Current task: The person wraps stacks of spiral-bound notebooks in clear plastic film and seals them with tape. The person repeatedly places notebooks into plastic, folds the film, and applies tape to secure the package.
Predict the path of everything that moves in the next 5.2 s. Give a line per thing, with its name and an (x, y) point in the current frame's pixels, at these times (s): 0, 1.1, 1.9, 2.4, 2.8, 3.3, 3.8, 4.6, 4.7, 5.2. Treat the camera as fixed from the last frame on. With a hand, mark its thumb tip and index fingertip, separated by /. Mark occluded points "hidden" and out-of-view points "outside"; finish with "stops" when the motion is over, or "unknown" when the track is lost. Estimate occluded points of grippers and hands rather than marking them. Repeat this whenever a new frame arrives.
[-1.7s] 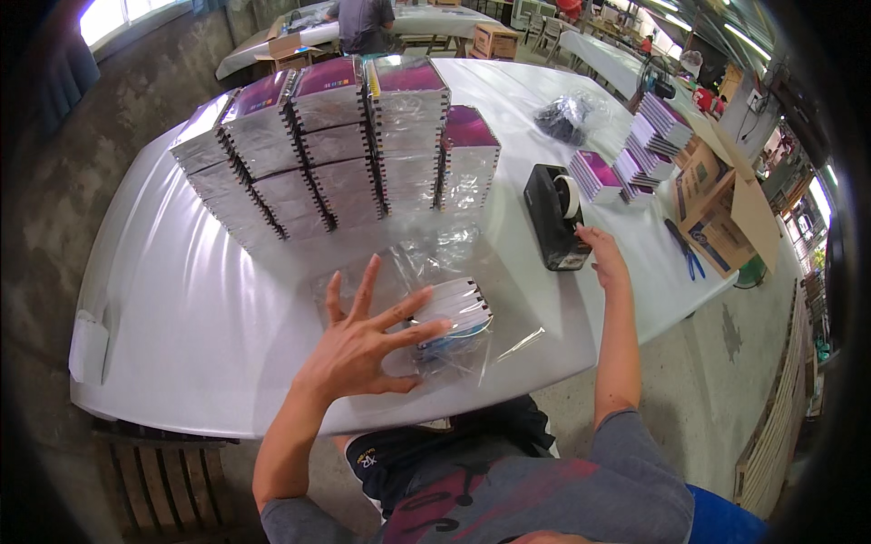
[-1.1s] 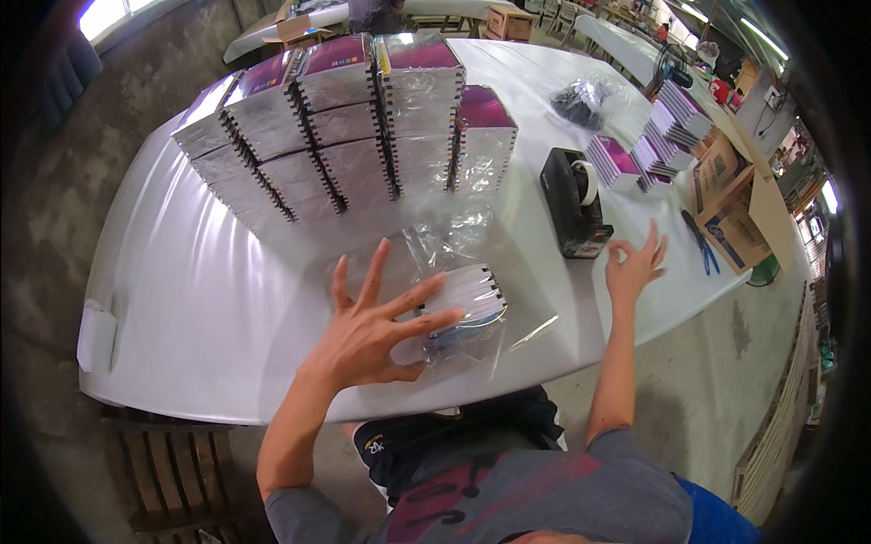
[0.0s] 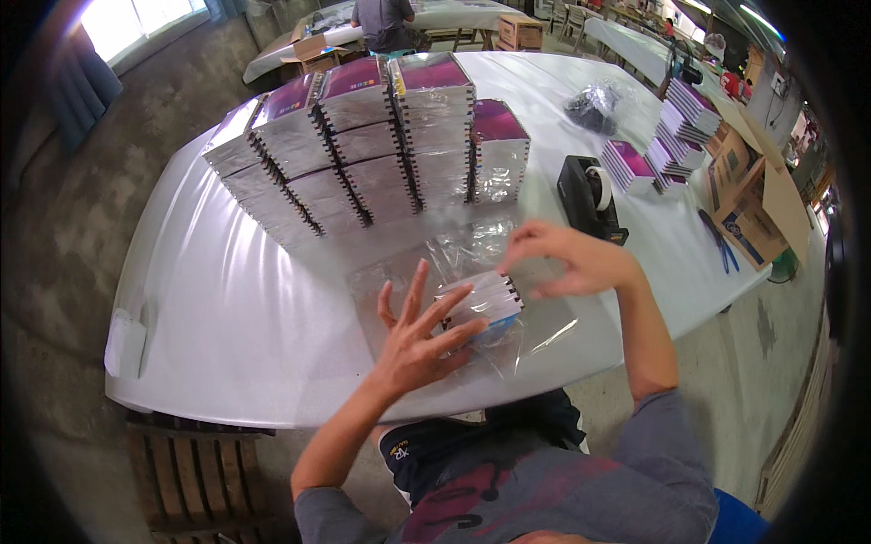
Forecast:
plastic-wrapped bundle of spiral notebooks: (483, 307) (484, 317) (485, 307) (489, 304) (489, 305) (489, 302) (484, 298) (510, 304) (508, 297) (477, 325)
piece of clear tape: hidden hidden hidden (610, 214) (622, 256) (620, 250) (480, 317) hidden hidden hidden
left hand: (464, 347)/(483, 323) (467, 290)/(464, 284) (463, 338)/(482, 308) (463, 336)/(483, 306) (465, 336)/(482, 308) (467, 338)/(485, 311) (480, 334)/(469, 298) (516, 319)/(520, 241) (523, 320)/(500, 228) (477, 367)/(432, 309)
right hand: (539, 305)/(502, 264) (479, 288)/(478, 281) (587, 243)/(584, 218) (619, 213)/(610, 222) (637, 248)/(630, 244) (629, 253)/(624, 252) (488, 313)/(479, 335) (465, 374)/(472, 376) (454, 404)/(448, 393) (485, 359)/(484, 294)

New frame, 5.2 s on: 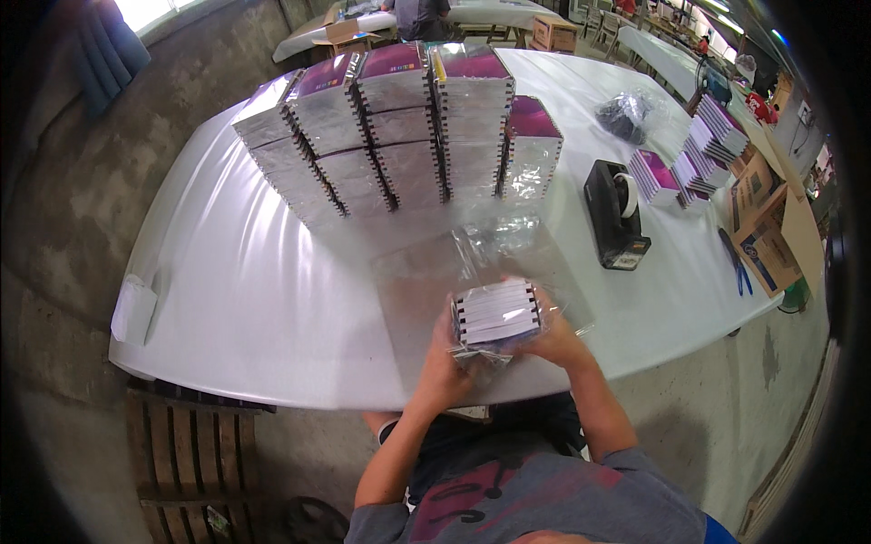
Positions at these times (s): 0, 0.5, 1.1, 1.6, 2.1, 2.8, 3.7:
piece of clear tape: hidden hidden hidden hidden hidden (635, 228) (477, 302)
left hand: (490, 361)/(452, 299) (474, 384)/(435, 315) (473, 383)/(486, 317) (459, 367)/(501, 313) (448, 369)/(500, 316) (446, 367)/(499, 315) (444, 371)/(505, 320)
right hand: (500, 354)/(505, 288) (575, 341)/(580, 283) (532, 358)/(513, 318) (516, 298)/(499, 283) (606, 194)/(601, 180) (646, 239)/(638, 237) (491, 301)/(477, 220)

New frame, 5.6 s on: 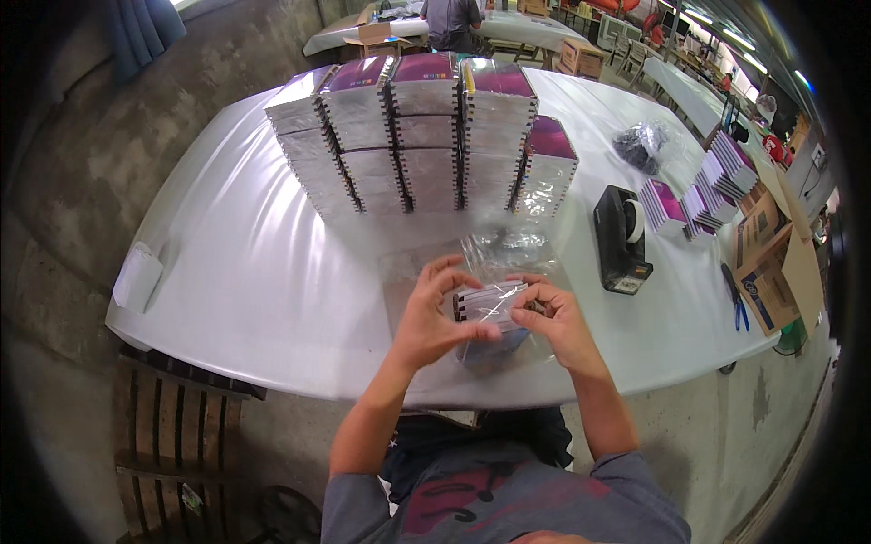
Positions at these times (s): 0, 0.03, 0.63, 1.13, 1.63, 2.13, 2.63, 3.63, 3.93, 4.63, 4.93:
piece of clear tape: hidden hidden hidden hidden hidden hidden hidden (642, 247) (644, 282) (525, 337) (487, 320)
left hand: (497, 319)/(480, 290) (496, 326)/(480, 298) (500, 311)/(451, 235) (495, 308)/(443, 239) (492, 303)/(453, 247) (485, 297)/(486, 290) (490, 319)/(485, 262) (488, 335)/(493, 310) (488, 338)/(493, 311) (489, 340)/(489, 301) (484, 336)/(480, 295)
right hand: (513, 314)/(516, 312) (513, 312)/(515, 310) (493, 291)/(504, 227) (491, 268)/(479, 262) (514, 300)/(498, 251) (500, 293)/(502, 285) (509, 300)/(508, 294) (654, 246)/(645, 256) (652, 278)/(644, 280) (544, 320)/(528, 335) (499, 315)/(482, 341)

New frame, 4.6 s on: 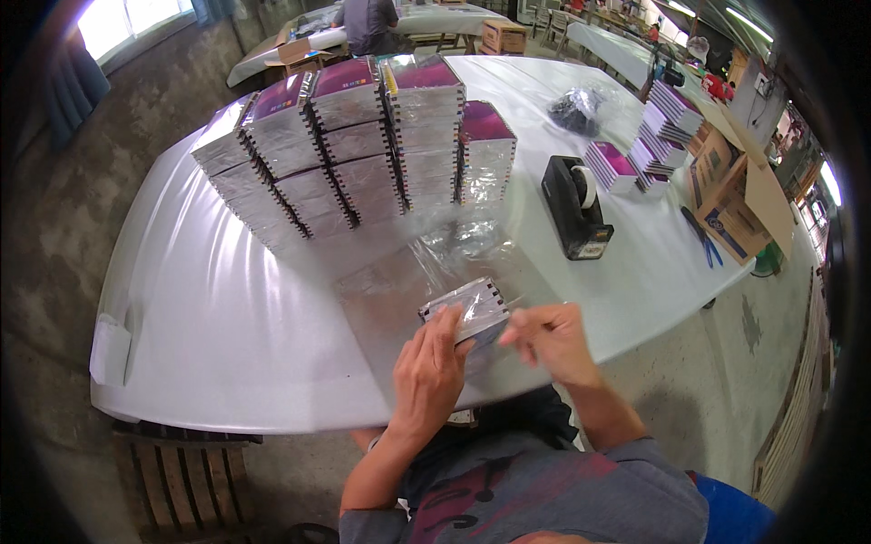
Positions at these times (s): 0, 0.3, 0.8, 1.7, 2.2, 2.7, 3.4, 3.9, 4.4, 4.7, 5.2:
plastic-wrapped bundle of spiral notebooks: (468, 313) (469, 307) (472, 306) (460, 323) (468, 323) (509, 75) (484, 98) stops
piece of clear tape: (501, 333) (458, 325) (471, 333) hidden hidden hidden hidden hidden hidden hidden hidden
left hand: (465, 344)/(455, 306) (459, 341)/(445, 302) (458, 352)/(465, 311) (287, 474)/(276, 484) (367, 449)/(362, 457) (390, 439)/(380, 447) (410, 348)/(379, 314) (404, 351)/(365, 307) (385, 371)/(338, 328) (378, 372)/(329, 328) (369, 394)/(322, 350)
right hand: (516, 313)/(503, 331) (469, 317)/(458, 347) (473, 327)/(461, 354) (622, 279)/(623, 223) (493, 341)/(449, 283) (525, 105)/(522, 68) (504, 152)/(493, 115) (611, 196)/(630, 168) (608, 173)/(615, 182) (603, 171)/(608, 177) (597, 173)/(600, 177)

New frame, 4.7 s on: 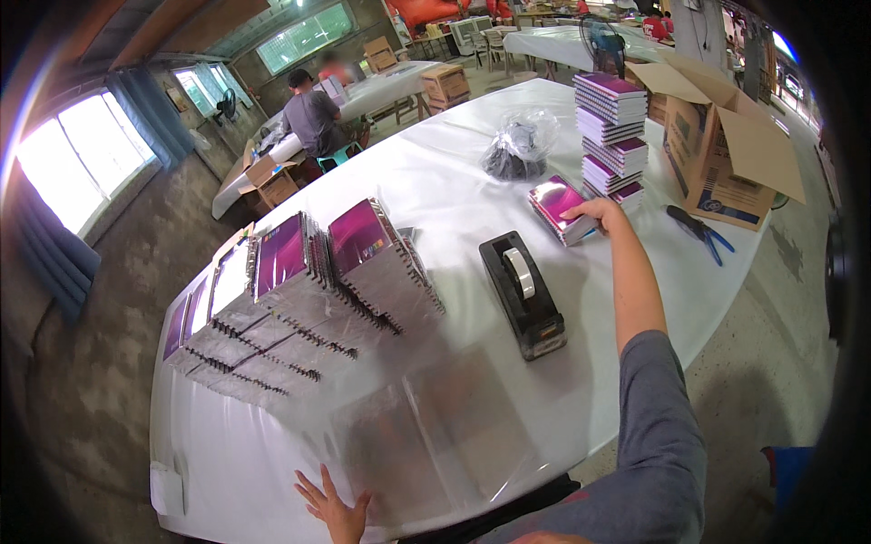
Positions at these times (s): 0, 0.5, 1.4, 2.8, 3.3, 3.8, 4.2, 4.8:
stack of purple and blue spiral notebooks: (563, 209) (562, 209) (475, 385) (422, 475) (410, 482) (408, 461) (443, 429) (446, 435)
left hand: (373, 494)/(321, 466) (370, 512)/(321, 484) (443, 426)/(467, 437) (467, 493)/(403, 449) (455, 513)/(378, 442) (397, 461)/(359, 429) (415, 479)/(382, 459) (411, 479)/(380, 459)
right hand: (561, 216)/(572, 216) (559, 216)/(567, 215) (543, 383)/(529, 341) (450, 491)/(440, 439) (445, 498)/(441, 420) (424, 465)/(423, 425) (456, 429)/(459, 407) (456, 435)/(455, 405)

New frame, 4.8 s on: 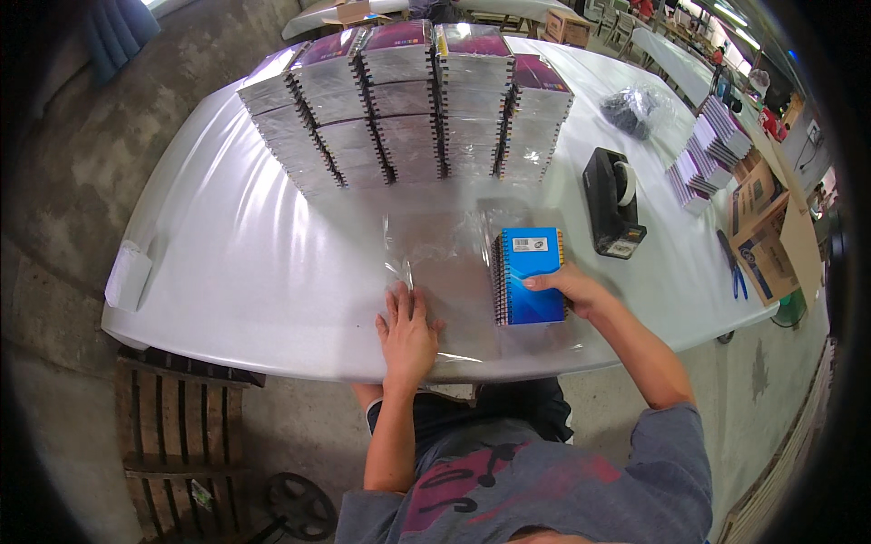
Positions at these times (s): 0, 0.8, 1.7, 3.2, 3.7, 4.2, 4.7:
stack of purple and blue spiral notebooks: (529, 276) (529, 278) (527, 278) (487, 269) (488, 271) (486, 268) (482, 263)
clear plastic film sheet: (474, 288) (472, 285) (472, 281) (477, 286) (487, 280) (494, 274) (489, 272)
left hand: (440, 324)/(415, 292) (422, 314)/(411, 286) (406, 288)/(404, 284) (466, 314)/(444, 235) (447, 320)/(423, 242) (480, 310)/(461, 231) (520, 322)/(471, 230)
right hand: (526, 285)/(521, 263) (526, 287)/(520, 265) (526, 288)/(518, 266) (479, 276)/(481, 264) (479, 275)/(476, 262) (474, 279)/(476, 264) (479, 264)/(509, 230)

